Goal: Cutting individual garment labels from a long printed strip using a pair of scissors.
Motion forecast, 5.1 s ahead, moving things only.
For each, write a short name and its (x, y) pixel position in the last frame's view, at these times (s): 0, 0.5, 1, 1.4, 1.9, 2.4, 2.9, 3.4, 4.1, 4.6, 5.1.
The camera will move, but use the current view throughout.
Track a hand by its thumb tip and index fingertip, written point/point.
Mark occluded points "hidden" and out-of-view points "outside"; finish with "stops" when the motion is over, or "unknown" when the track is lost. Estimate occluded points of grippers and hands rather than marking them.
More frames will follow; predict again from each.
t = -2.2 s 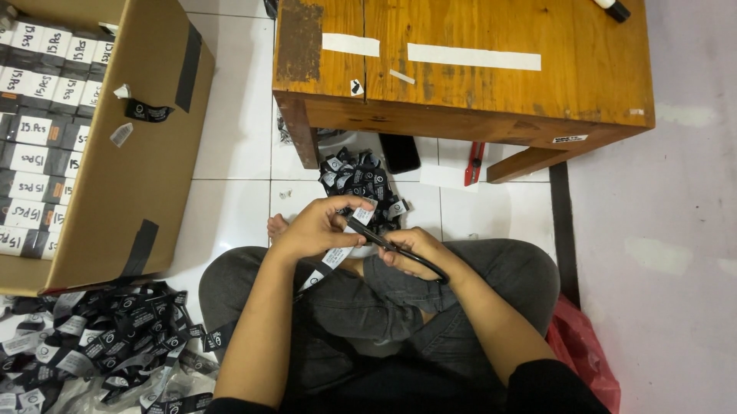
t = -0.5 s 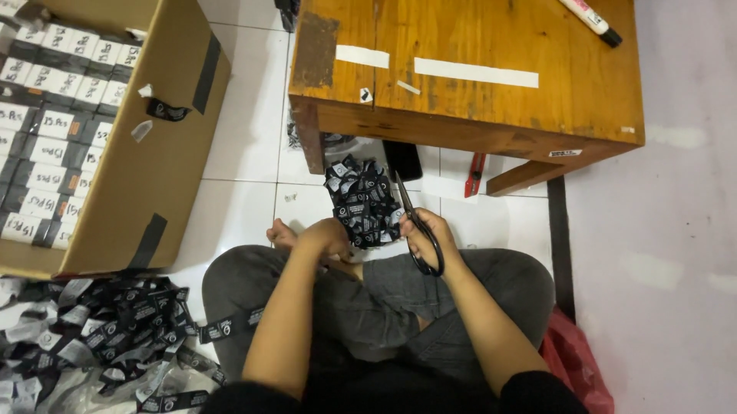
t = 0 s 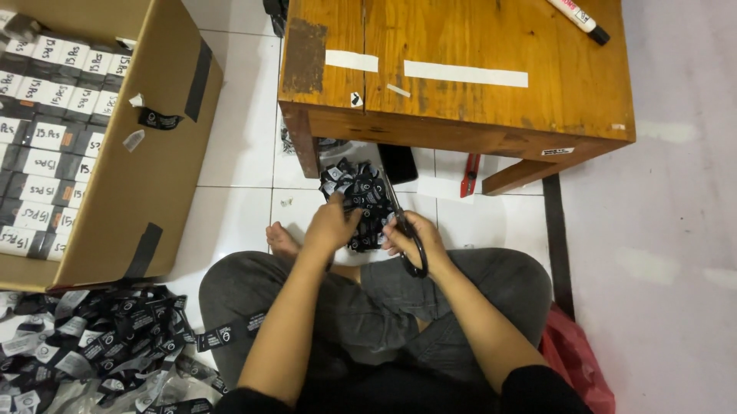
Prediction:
black scissors: (404, 228) (405, 231) (452, 213) (437, 218) (439, 217) (433, 217) (411, 252) (409, 258) (406, 256) (399, 240) (419, 230)
long black-and-white printed label strip: (334, 253) (370, 253) (387, 241) (386, 249) (393, 256) (386, 252) (346, 252) (360, 258) (361, 259) (364, 261) (372, 246)
left hand: (357, 214)/(342, 205) (368, 199)/(385, 193) (377, 257)/(374, 252) (387, 264)/(388, 246) (389, 258)/(393, 255) (384, 265)/(400, 245) (351, 240)/(365, 202) (363, 252)/(379, 218) (365, 253)/(379, 210) (374, 254)/(358, 176) (372, 256)/(382, 214)
right hand: (385, 228)/(390, 224) (378, 244)/(386, 224) (431, 203)/(443, 196) (411, 220)/(425, 203) (413, 216)/(429, 202) (410, 224)/(424, 205) (423, 289)/(389, 256) (430, 276)/(384, 263) (416, 265)/(393, 267) (380, 244)/(384, 240) (399, 231)/(408, 224)

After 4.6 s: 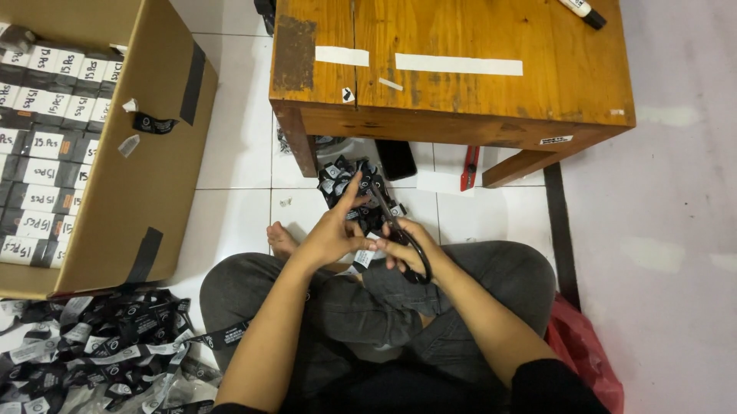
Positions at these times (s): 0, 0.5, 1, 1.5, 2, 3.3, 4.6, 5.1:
black scissors: (400, 235) (420, 224) (426, 217) (439, 211) (413, 248) (410, 240) (459, 211) (444, 214)
long black-and-white printed label strip: (364, 256) (372, 241) (392, 232) (383, 240) (346, 241) (348, 253) (330, 257) (338, 251)
left hand: (374, 249)/(356, 171) (372, 251)/(382, 209) (386, 274)/(398, 230) (373, 256)/(398, 218) (354, 238)/(366, 190) (360, 245)/(365, 185) (207, 328)/(205, 314) unknown
right hand: (380, 240)/(385, 235) (399, 226)/(408, 218) (406, 219)/(415, 214) (414, 219)/(423, 206) (404, 275)/(392, 249) (398, 258)/(398, 252) (442, 202)/(451, 199) (425, 204)/(435, 201)

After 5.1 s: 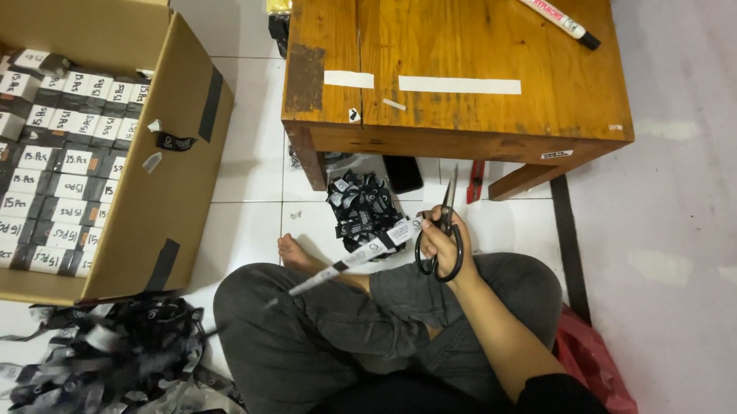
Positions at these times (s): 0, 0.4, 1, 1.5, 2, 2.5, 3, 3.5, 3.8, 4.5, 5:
black scissors: (444, 228) (437, 231) (435, 232) (441, 225) (434, 228) (431, 234) (415, 252) (397, 263) (393, 262) (396, 263) (404, 261)
long black-and-white printed label strip: (341, 266) (345, 278) (385, 258) (385, 256) (380, 254) (379, 265) (327, 247) (342, 262) (342, 264) (345, 265) (348, 264)
right hand: (425, 219)/(436, 215) (416, 222)/(425, 216) (416, 230)/(423, 222) (423, 221)/(431, 215) (415, 227)/(424, 220) (412, 234)/(421, 226) (393, 289)/(390, 234) (410, 286)/(376, 263) (408, 278)/(378, 268) (401, 271)/(384, 269) (407, 270)/(391, 264)

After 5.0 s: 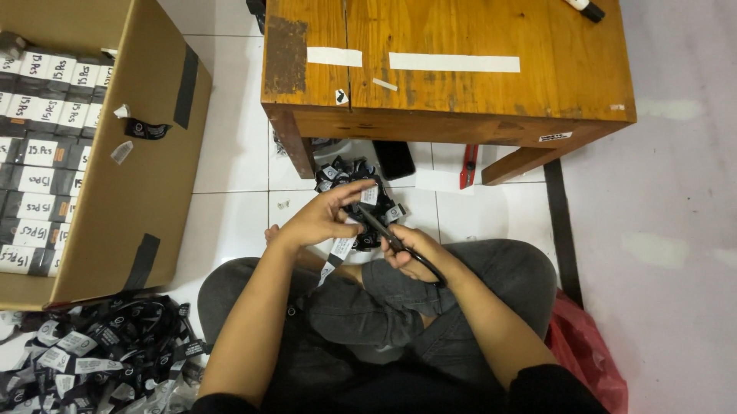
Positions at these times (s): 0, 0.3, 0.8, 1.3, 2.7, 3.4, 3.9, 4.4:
black scissors: (398, 245) (409, 229) (404, 228) (429, 210) (395, 247) (397, 246) (394, 234) (403, 231)
long black-and-white printed label strip: (341, 248) (345, 252) (359, 254) (369, 238) (341, 257) (342, 259) (348, 265) (360, 255)
left hand: (355, 233)/(370, 183) (361, 244)/(362, 178) (374, 251)/(378, 180) (376, 245)/(378, 191) (356, 248)/(373, 212) (358, 251)/(374, 199) (369, 259)/(355, 168) (367, 258)/(360, 187)
right hand: (402, 254)/(385, 248) (406, 239)/(392, 226) (383, 237)/(392, 223) (408, 209)/(417, 199) (380, 265)/(384, 263) (382, 256)/(385, 258) (372, 240)/(379, 233) (386, 239)/(387, 226)

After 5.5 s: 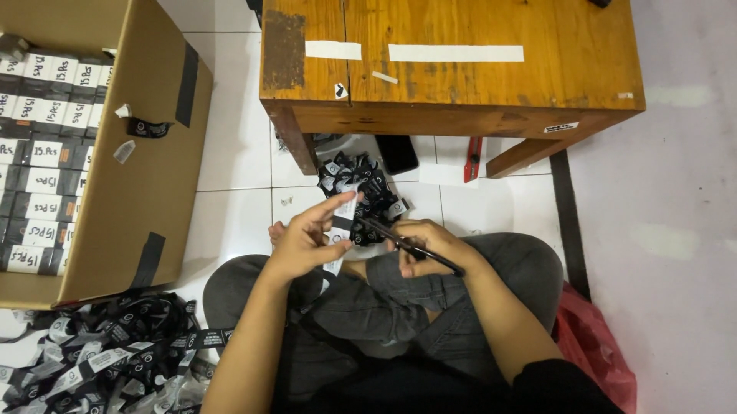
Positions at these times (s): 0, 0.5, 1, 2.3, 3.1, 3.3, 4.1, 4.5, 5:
black scissors: (410, 247) (403, 254) (401, 252) (424, 219) (411, 248) (404, 251) (409, 243) (392, 235) (431, 213)
long black-and-white printed label strip: (337, 247) (355, 261) (352, 264) (381, 261) (339, 251) (345, 261) (353, 263) (354, 266) (369, 254)
left hand: (348, 248)/(349, 193) (370, 258)/(376, 208) (364, 255)/(366, 208) (378, 295)/(397, 243) (347, 245)/(353, 200) (356, 249)/(367, 206) (363, 255)/(365, 193) (368, 260)/(357, 180) (362, 273)/(364, 212)
right hand: (400, 275)/(400, 254) (389, 272)/(395, 264) (388, 268)/(392, 264) (405, 224)/(411, 214) (405, 280)/(397, 257) (399, 280)/(392, 263) (393, 267)/(393, 251) (374, 250)/(379, 240) (404, 217)/(413, 206)

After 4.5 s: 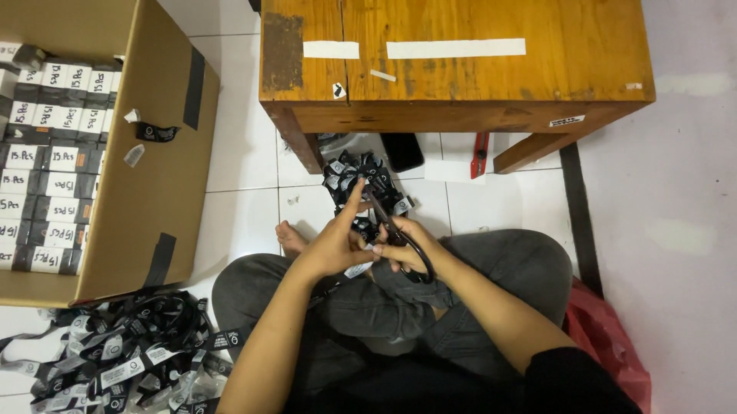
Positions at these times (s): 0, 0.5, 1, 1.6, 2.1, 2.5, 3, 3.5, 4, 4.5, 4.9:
black scissors: (396, 235) (434, 212) (440, 221) (417, 251) (412, 252) (409, 251) (401, 233) (425, 217) (428, 226) (411, 251) (409, 256)
long black-and-white printed label strip: (358, 266) (372, 253) (342, 255) (350, 261) (351, 262) (351, 264) (354, 265) (369, 266) (352, 264) (343, 260) (349, 264)
left hand: (371, 259)/(359, 180) (365, 272)/(366, 211) (351, 254)/(363, 206) (357, 256)/(367, 214) (360, 256)/(369, 213) (359, 257)/(369, 214) (361, 262)/(350, 181) (365, 276)/(372, 216) (355, 267)/(374, 220) (350, 253)/(358, 208) (365, 257)/(377, 212)
right hand: (378, 249)/(383, 239) (407, 216)/(416, 205) (416, 253)/(416, 215) (398, 272)/(397, 258) (393, 272)/(393, 261) (388, 268)/(394, 261) (380, 252)/(388, 236) (399, 230)/(406, 218) (407, 253)/(413, 222) (396, 280)/(409, 267) (385, 271)/(401, 267)

